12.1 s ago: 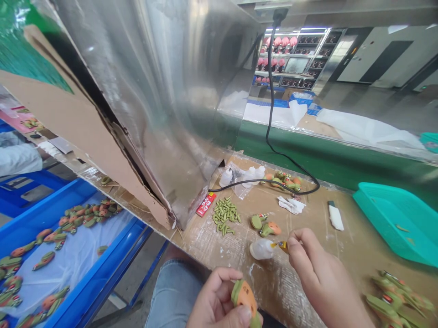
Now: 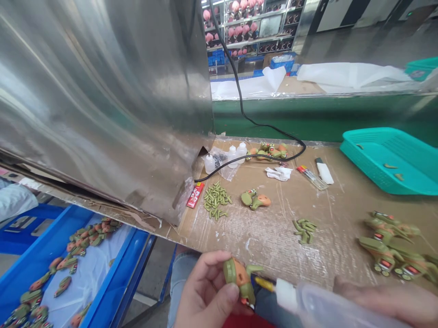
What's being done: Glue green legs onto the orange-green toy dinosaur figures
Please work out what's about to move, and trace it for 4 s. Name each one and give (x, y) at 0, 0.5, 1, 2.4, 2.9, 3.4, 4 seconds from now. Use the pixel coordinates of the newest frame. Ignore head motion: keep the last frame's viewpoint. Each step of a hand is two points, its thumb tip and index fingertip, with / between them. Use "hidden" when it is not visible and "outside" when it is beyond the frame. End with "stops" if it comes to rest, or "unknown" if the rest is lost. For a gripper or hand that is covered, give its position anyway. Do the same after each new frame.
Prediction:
orange-green toy dinosaur: (240, 281) (216, 272) (202, 267) hidden hidden (256, 282) (357, 229)
left hand: (235, 284)/(230, 257) (215, 272)/(211, 252) (198, 262)/(196, 246) unknown

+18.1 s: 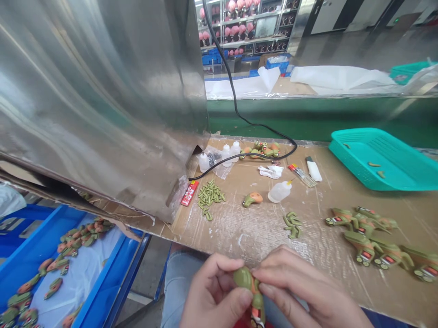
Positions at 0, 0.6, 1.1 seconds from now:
orange-green toy dinosaur: (249, 291) (333, 231) hidden
left hand: (249, 292)/(242, 271) (258, 259)/(250, 244) (247, 215)/(253, 208)
right hand: (267, 285)/(252, 282) (315, 228)/(317, 211) (371, 212)/(368, 206)

